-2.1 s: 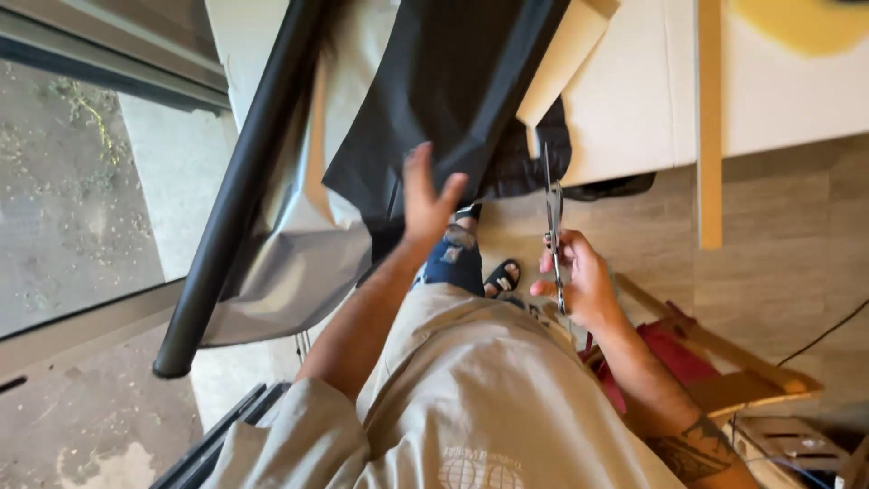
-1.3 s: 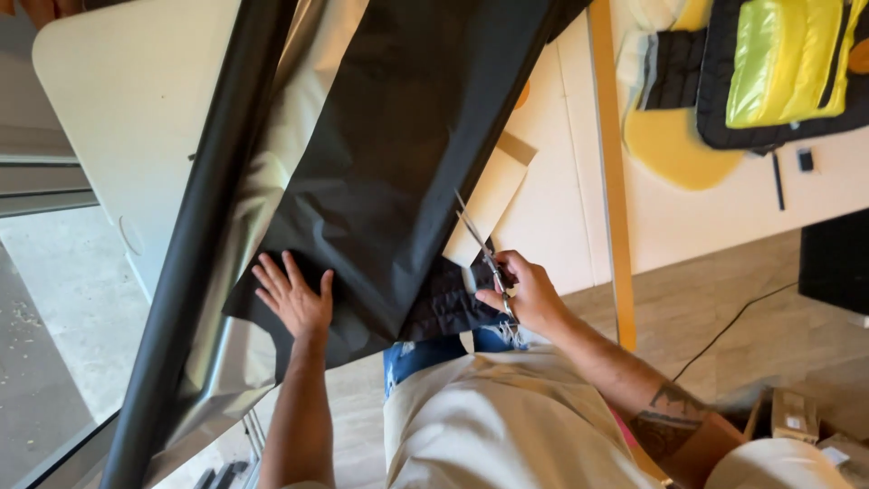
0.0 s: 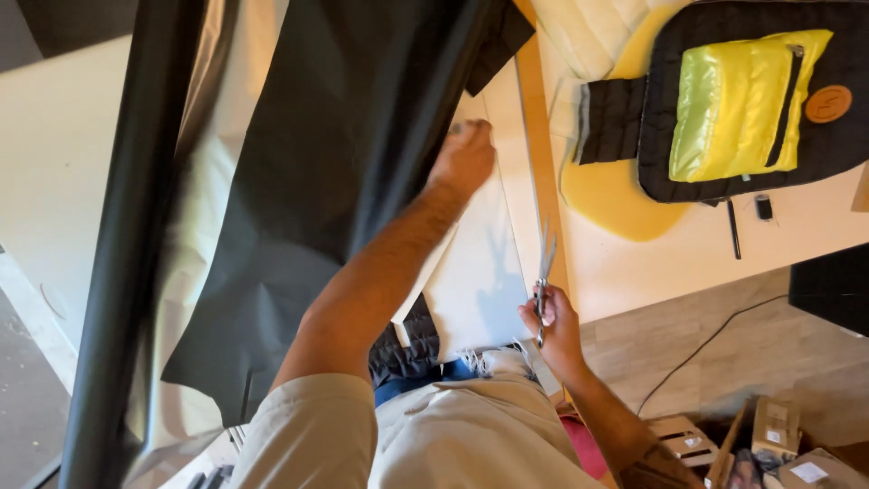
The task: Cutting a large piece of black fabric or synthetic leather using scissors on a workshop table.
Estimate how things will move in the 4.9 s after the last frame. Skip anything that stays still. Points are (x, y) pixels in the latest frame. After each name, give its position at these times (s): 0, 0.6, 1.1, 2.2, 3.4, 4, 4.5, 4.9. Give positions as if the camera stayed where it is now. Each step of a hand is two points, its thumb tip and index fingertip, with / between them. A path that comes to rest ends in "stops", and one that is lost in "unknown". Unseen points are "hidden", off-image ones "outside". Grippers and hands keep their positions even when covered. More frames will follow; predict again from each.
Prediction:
large metal scissors: (543, 285) (642, 289) (561, 267) (521, 210) (463, 167) stops
left hand: (484, 150)/(479, 144) (598, 234)/(620, 230) (263, 198)/(219, 194) (246, 166)/(241, 170) (239, 161)/(235, 165) stops
right hand: (517, 309)/(532, 290) (606, 299)/(621, 293) (534, 297)/(544, 278) (526, 245)/(532, 236) (476, 193)/(484, 183) stops

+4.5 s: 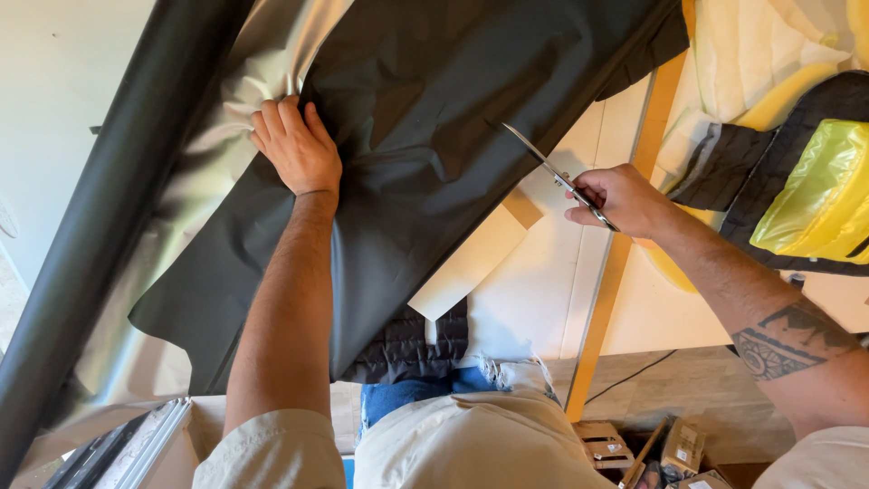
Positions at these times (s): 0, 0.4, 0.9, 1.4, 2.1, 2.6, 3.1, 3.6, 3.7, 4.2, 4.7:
large metal scissors: (563, 182) (563, 183) (577, 178) (562, 206) (564, 224) (539, 215) (589, 119) (582, 126) (586, 126) (584, 126) (578, 130)
right hand: (571, 219)/(577, 205) (572, 221)/(576, 207) (579, 217)/(580, 203) (571, 243)/(597, 232) (573, 257)/(584, 238) (545, 243)/(553, 224) (554, 128)/(573, 120) (551, 127)/(577, 116) (552, 124)/(583, 116) (549, 116)/(582, 110) (557, 104)/(582, 110)

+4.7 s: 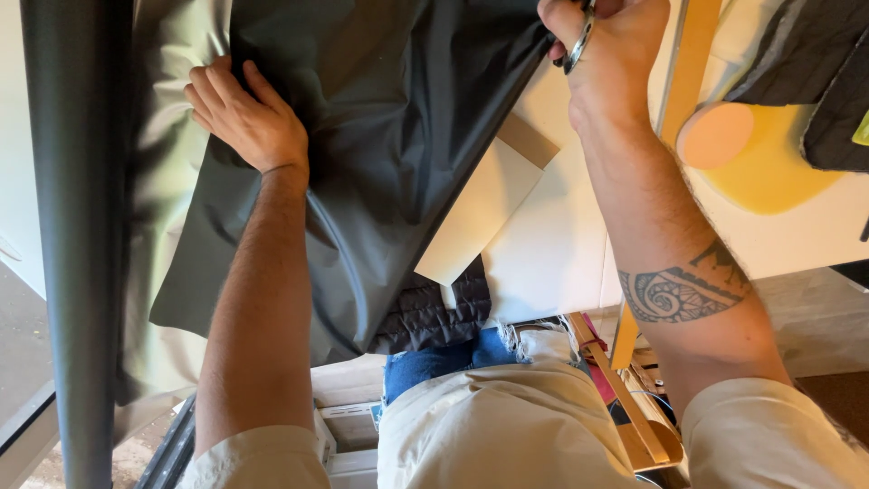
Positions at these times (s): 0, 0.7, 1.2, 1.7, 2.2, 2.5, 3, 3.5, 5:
large metal scissors: (581, 34) (583, 44) (584, 77) (585, 83) (607, 97) (598, 102) (592, 188) (556, 153) (541, 159)
right hand: (548, 1)/(583, 2) outside/(588, 9) (515, 102)/(561, 93) (512, 107)/(566, 95) (557, 122)/(588, 110) (559, 148)/(575, 128) (587, 240)/(588, 217) (556, 200)/(583, 196) (550, 203)/(565, 201)

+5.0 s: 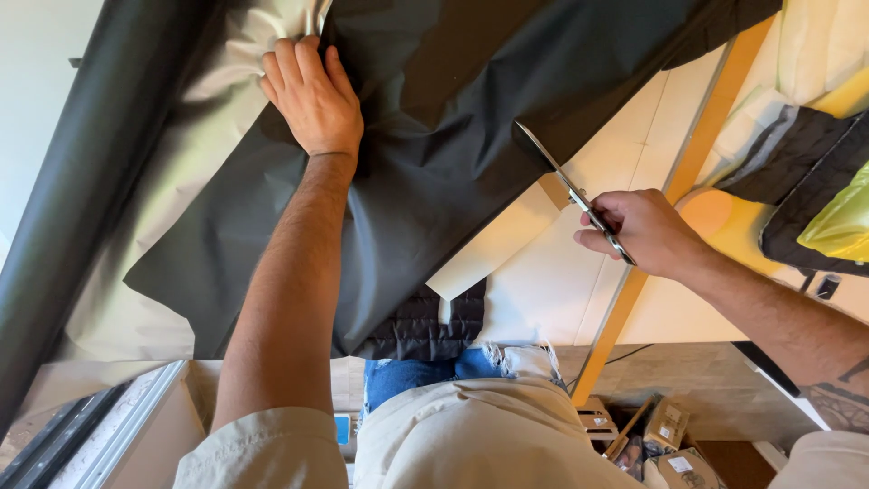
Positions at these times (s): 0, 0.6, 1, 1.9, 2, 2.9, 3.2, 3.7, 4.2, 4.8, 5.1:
large metal scissors: (578, 198) (586, 204) (573, 183) (567, 179) (562, 174) (539, 140) (535, 136) (528, 126) (529, 128) (515, 121) (511, 117)
black fabric with silver backing on a roll: (414, 136) (414, 137) (413, 138) (412, 138) (411, 136) (404, 139) (400, 144) (396, 145) stops
right hand: (580, 238)/(591, 239) (610, 245)/(605, 246) (589, 227)/(590, 229) (592, 223)/(588, 223) (583, 215)/(576, 216) (567, 187)/(580, 188) (553, 181)/(579, 190) (548, 170)/(571, 171) (550, 169)/(565, 172) (530, 162)/(541, 164) (528, 158)/(523, 155)

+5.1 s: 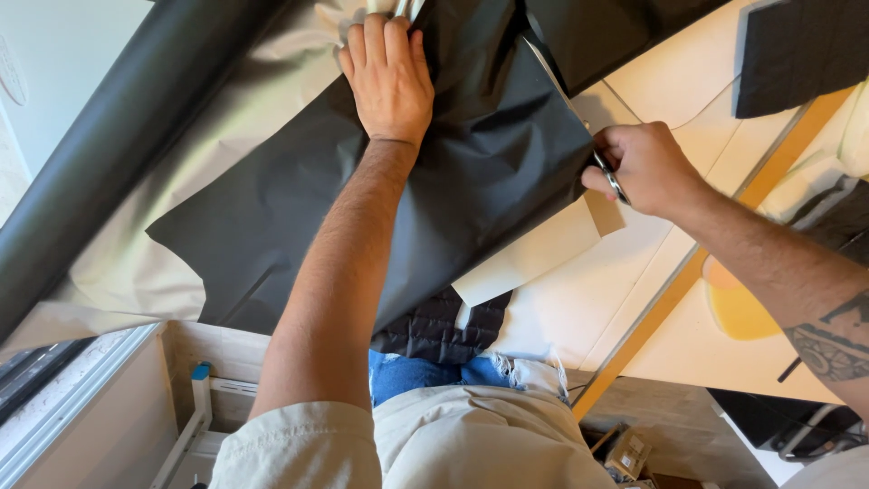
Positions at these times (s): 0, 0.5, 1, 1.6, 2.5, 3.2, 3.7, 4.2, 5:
large metal scissors: (587, 136) (575, 114) (562, 97) (549, 68) (538, 47) (529, 30) (526, 27) (523, 22) (470, 75)
black fabric with silver backing on a roll: (458, 143) (458, 140) (456, 140) (456, 135) (454, 130) (453, 129) (454, 129) (453, 127) (414, 150)
left hand: (414, 33)/(407, 34) (413, 33)/(408, 34) (416, 34)/(408, 30) (416, 34)/(406, 17) (417, 33)/(407, 16) (416, 30)/(407, 16) (418, 31)/(406, 15) (416, 31)/(406, 14) (409, 29)/outside
right hand: (596, 181)/(589, 176) (585, 164)/(589, 169) (579, 152)/(589, 156) (566, 120)/(568, 120) (557, 102)/(557, 98) (546, 82)/(555, 84) (546, 82)/(552, 79) (545, 86)/(555, 83) (444, 106)/(450, 114)

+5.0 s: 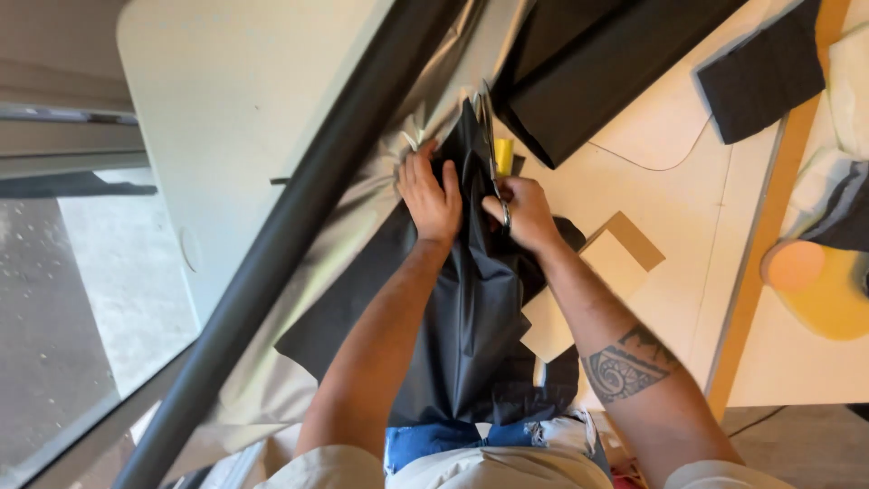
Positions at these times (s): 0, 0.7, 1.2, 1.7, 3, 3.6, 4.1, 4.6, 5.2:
large metal scissors: (496, 174) (462, 144) (444, 123) (538, 162) (477, 193) (457, 134) (460, 243) (654, 175) (500, 201)
black fabric with silver backing on a roll: (468, 238) (401, 225) (390, 212) (401, 210) (405, 214) (393, 209) (402, 204) (421, 215) (422, 210)
left hand: (447, 160)/(437, 143) (390, 127)/(351, 41) stops
right hand: (481, 200)/(488, 204) (441, 178)/(440, 185) (415, 145)/(418, 154) (510, 180)/(509, 192) (455, 212)/(451, 211) (427, 143)/(426, 159) (436, 269)/(445, 255) (651, 210)/(682, 156) (482, 221)/(481, 220)

